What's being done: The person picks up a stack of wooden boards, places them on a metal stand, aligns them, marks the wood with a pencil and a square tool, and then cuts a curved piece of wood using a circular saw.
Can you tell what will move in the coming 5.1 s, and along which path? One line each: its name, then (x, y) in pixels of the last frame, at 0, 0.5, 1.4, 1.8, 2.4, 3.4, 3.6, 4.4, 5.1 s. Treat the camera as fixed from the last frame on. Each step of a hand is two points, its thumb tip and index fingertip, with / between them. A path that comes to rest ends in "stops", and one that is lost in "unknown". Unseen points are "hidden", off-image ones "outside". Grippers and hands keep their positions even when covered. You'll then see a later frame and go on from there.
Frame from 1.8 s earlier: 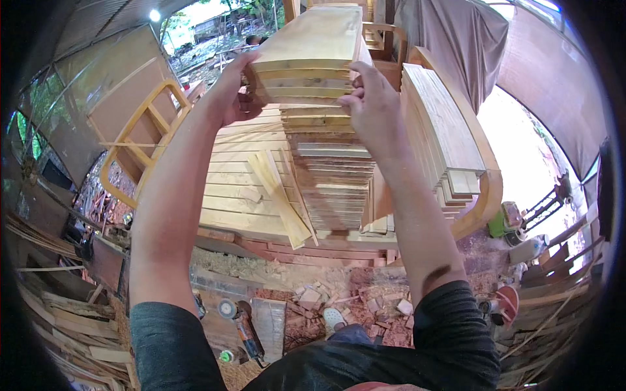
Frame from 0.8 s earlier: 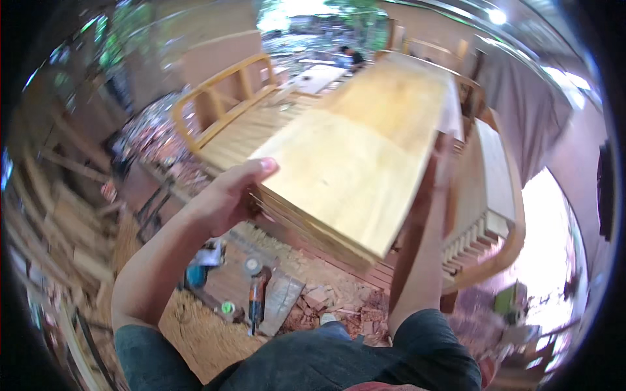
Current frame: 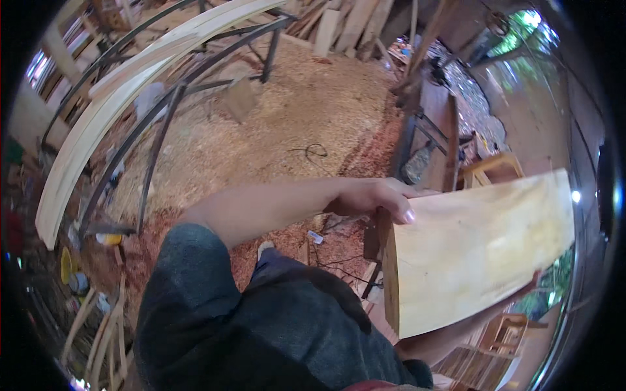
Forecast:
stack of short wooden boards: (474, 252) (273, 183) (197, 178) (183, 170) (189, 175) (180, 174) (180, 174) hidden hidden
left hand: (412, 220)/(436, 205) (215, 172)/(237, 183) (176, 181)/(188, 183) (160, 170)/(168, 171) (168, 179)/(179, 180) (204, 245)/(205, 250) (227, 229)/(230, 234) (356, 318)/(358, 324) (483, 351)/(500, 355)
right hand: (515, 247)/(503, 231) (311, 136)/(295, 142) (200, 160)/(202, 171) (183, 146)/(189, 154) (192, 153)/(195, 158) (223, 139)/(225, 141) (190, 126)/(193, 126) (246, 281)/(242, 277) (339, 343)/(335, 343)

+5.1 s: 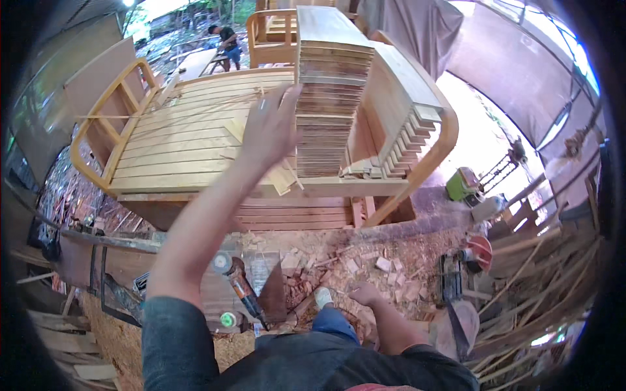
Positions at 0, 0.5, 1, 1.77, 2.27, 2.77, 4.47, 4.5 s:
stack of short wooden boards: (331, 34) hidden hidden (321, 49) (343, 69) (332, 88) outside outside
left hand: (297, 128)/(299, 88) (314, 66)/(319, 46) (323, 63)/(308, 54) (295, 28)/(299, 42) (296, 72)/(288, 88) (308, 90)/(314, 87) outside outside
right hand: (350, 294)/(353, 291) (384, 300)/(386, 297) (393, 302)/(394, 301) (388, 296)/(388, 296) (378, 152)/(363, 161) (377, 81)/(358, 87) outside outside

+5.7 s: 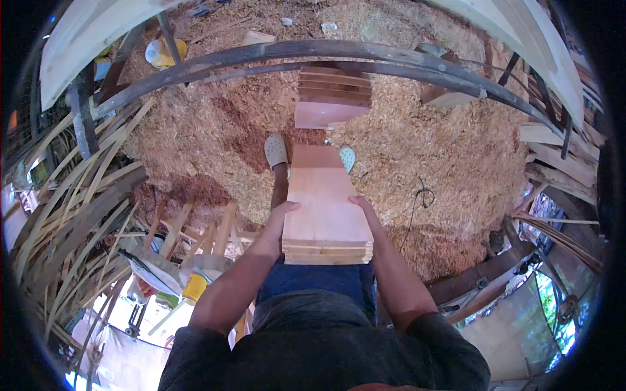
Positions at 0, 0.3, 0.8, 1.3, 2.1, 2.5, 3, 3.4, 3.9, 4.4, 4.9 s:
stack of short wooden boards: (325, 203) (325, 180) (318, 143) (311, 117) (330, 117) (330, 138) (314, 117) stops
pale wide wooden board: hidden hidden (324, 182) (318, 185) (327, 201) (327, 205) (320, 219) (301, 227) (213, 381) (244, 384) (267, 383)
left hand: (298, 204)/(309, 205) (299, 177)/(311, 178) (273, 150)/(287, 149) (286, 162)/(283, 163) (305, 137)/(301, 105) (306, 155)/(300, 127) (286, 214)/(283, 210) (280, 224)/(285, 213) (270, 378)/(244, 370) (274, 383)/(264, 374) (283, 380)/(276, 371)
right hand: (351, 197)/(338, 199) (349, 172)/(338, 176) (364, 152)/(343, 157) (335, 192)/(336, 184) (345, 211)/(350, 198) (342, 212)/(346, 199) (338, 216)/(338, 206) (328, 206)/(321, 195) (332, 284)/(319, 264) (232, 338)/(236, 321) (272, 354)/(273, 342)

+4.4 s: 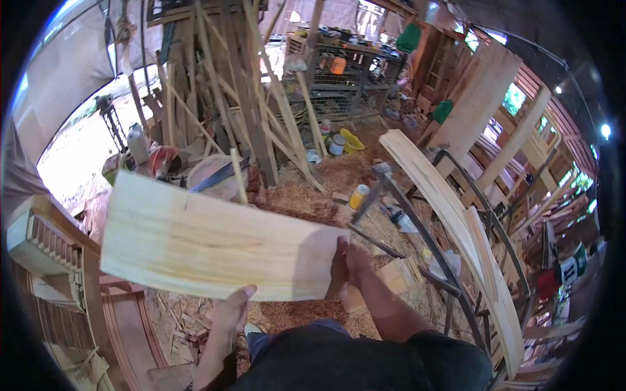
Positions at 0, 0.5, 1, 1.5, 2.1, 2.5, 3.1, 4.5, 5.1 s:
pale wide wooden board: (223, 246) (153, 283) (120, 279) hidden hidden hidden hidden hidden hidden
left hand: (251, 289)/(246, 279) (170, 312)/(174, 302) (137, 296)/(131, 283) unknown
right hand: (343, 241)/(340, 247) (257, 292)/(262, 294) (226, 236)/(218, 227) (39, 244)/(38, 242) unknown

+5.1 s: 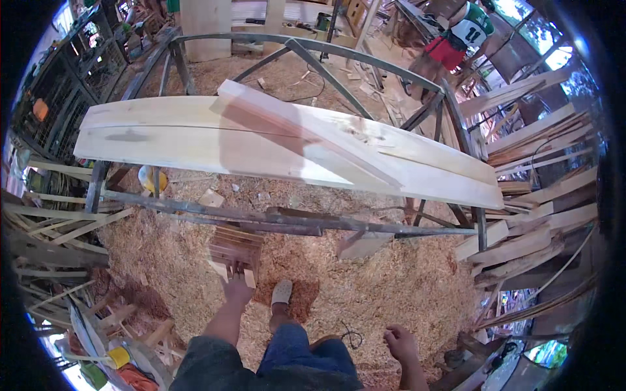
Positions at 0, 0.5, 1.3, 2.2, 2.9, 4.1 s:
pale wide wooden board: (233, 275) (234, 294) (418, 305) (294, 205) (295, 197) (310, 187)
narrow pinkish wooden beam: (311, 131) (311, 131) (311, 131) (309, 138) (315, 140) (342, 143)
left hand: (253, 284)/(239, 264) (258, 296)/(255, 296) (397, 310)/(388, 285) (251, 126)/(254, 98) (290, 127)/(303, 118) (307, 140)/(309, 125)
right hand: (386, 333)/(387, 332) (384, 353)/(385, 350) (446, 321)/(433, 311) (365, 253)/(353, 255) (369, 238)/(357, 241) (391, 198)/(378, 198)

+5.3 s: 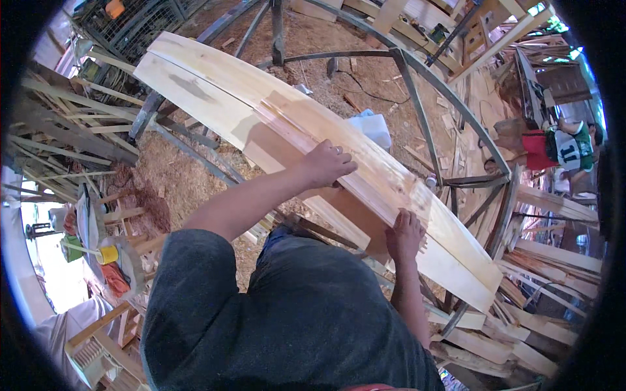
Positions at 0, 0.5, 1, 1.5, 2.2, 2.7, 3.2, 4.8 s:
narrow pinkish wooden beam: (344, 172) (365, 191) (367, 182) (355, 177) (354, 172) (353, 166) (355, 167) (355, 182)
left hand: (340, 183)/(347, 166) (333, 181)/(345, 161) (344, 182)/(351, 162) (345, 183)/(355, 165) (344, 182)/(355, 168) (280, 136)/(280, 107) (276, 132)/(279, 108) (360, 201)/(370, 177)
right hand: (388, 229)/(401, 210) (394, 215)/(396, 209) (390, 210)/(394, 199) (405, 238)/(424, 227) (410, 238)/(426, 229) (407, 238)/(422, 228) (407, 239)/(421, 227) outside

